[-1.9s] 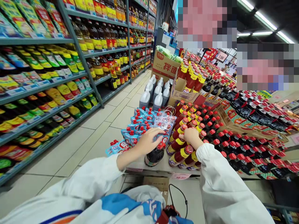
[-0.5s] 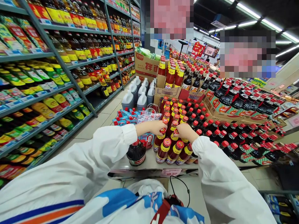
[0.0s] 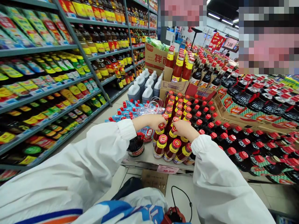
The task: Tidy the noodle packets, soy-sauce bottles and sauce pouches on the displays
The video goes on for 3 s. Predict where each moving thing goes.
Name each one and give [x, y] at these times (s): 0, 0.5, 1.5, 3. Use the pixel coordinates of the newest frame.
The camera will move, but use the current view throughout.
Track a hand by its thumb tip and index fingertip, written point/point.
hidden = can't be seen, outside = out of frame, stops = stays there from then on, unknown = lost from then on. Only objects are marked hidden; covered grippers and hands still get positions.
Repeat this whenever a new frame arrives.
left hand: [159, 131]/[164, 129] [161, 133]/[165, 130] [165, 120]/[167, 119] [163, 121]/[167, 117]
right hand: [176, 133]/[175, 127] [177, 136]/[173, 128] [184, 136]/[189, 133] [183, 133]/[189, 132]

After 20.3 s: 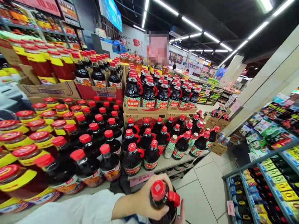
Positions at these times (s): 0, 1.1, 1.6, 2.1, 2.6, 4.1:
dark soy-sauce jug with red cap and handle: [163, 204] [154, 195] outside [88, 219] [102, 206] [125, 174]
dark soy-sauce jug with red cap and handle: [152, 157] [152, 157] [151, 156] [154, 156] [161, 153] [147, 157]
left hand: [164, 213]/[168, 193] [160, 187]/[154, 184] outside [96, 207]/[91, 203] [108, 197]/[106, 191] [128, 167]/[124, 163]
right hand: [174, 202]/[160, 194] [184, 140]/[192, 130] [146, 148]/[154, 140] [151, 146]/[155, 143] [159, 145]/[162, 141] [139, 151]/[144, 144]

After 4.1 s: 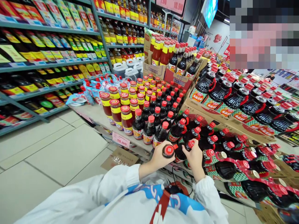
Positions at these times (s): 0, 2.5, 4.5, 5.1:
dark soy-sauce jug with red cap and handle: [167, 156] [214, 222] [88, 99] [91, 96]
left hand: [173, 154]/[172, 148] [204, 221]/[209, 209] [88, 90]/[83, 97] [99, 92]/[84, 88]
right hand: [184, 144]/[190, 142] [234, 190]/[248, 193] unknown

